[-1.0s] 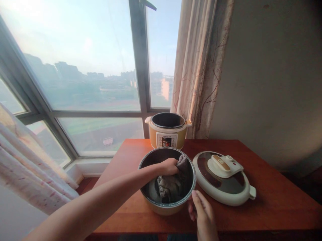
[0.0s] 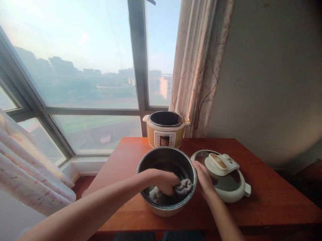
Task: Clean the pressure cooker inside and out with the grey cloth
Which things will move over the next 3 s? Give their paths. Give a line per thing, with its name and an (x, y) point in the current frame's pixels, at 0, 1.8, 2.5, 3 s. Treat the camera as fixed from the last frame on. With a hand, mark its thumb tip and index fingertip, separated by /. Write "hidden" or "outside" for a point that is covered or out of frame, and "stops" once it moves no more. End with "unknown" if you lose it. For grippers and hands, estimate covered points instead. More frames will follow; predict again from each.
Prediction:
grey cloth: (176, 189) (171, 191) (166, 183) (172, 184)
left hand: (173, 195)/(175, 197) (175, 189)/(178, 188) (176, 178)/(173, 178) (178, 178)/(180, 175)

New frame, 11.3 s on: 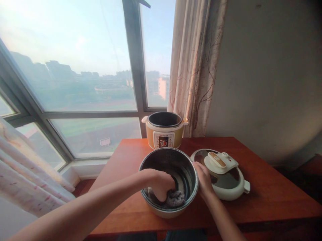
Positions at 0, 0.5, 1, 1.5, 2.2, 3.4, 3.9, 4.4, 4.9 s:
pressure cooker inner pot: (168, 182) (168, 188) (165, 185) (167, 185) (166, 183) (169, 176) stops
grey cloth: hidden (173, 199) (178, 184) (176, 182) (174, 180) (178, 185) (175, 180) (176, 189) (186, 181)
right hand: (192, 162)/(193, 169) (192, 163)/(194, 172) (192, 166)/(192, 174) (191, 162)/(191, 170) (194, 185)/(194, 199) (194, 162)/(193, 170) (194, 159)/(193, 166) (196, 159)/(197, 169) (197, 175)/(199, 187)

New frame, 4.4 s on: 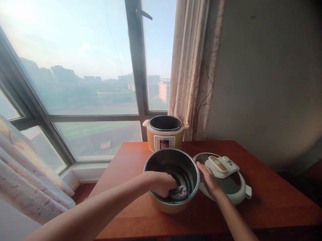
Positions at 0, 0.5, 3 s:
grey cloth: (177, 193) (187, 185) (165, 193)
left hand: (165, 193)/(169, 196) (178, 194)/(179, 193) (157, 186)/(162, 194)
right hand: (196, 163)/(197, 173) (198, 179)/(200, 191) (198, 169)/(202, 179)

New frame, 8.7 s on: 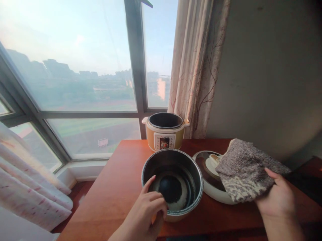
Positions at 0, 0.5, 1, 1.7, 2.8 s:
pressure cooker inner pot: (172, 184) (173, 186) (159, 176) (182, 179) (179, 181)
grey cloth: (247, 171) (209, 171) (193, 176) (177, 172) (173, 149)
left hand: (159, 212)/(165, 220) (177, 224)/(174, 219) (163, 193)/(165, 193) (163, 200)/(167, 191) (161, 210)/(169, 204)
right hand: (263, 168)/(256, 163) (214, 169)/(211, 165) (192, 184)/(194, 173) (172, 195)/(172, 169) (176, 164)/(169, 145)

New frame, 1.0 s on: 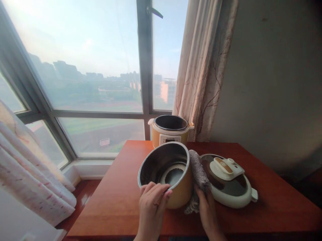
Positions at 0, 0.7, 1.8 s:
pressure cooker inner pot: (166, 175) (188, 178) (185, 180)
grey cloth: (198, 177) (185, 171) (180, 149)
left hand: (170, 191)/(172, 191) (170, 197)/(173, 190) (169, 207)/(175, 203)
right hand: (197, 185)/(198, 174) (180, 193)/(180, 167) (182, 164)/(176, 145)

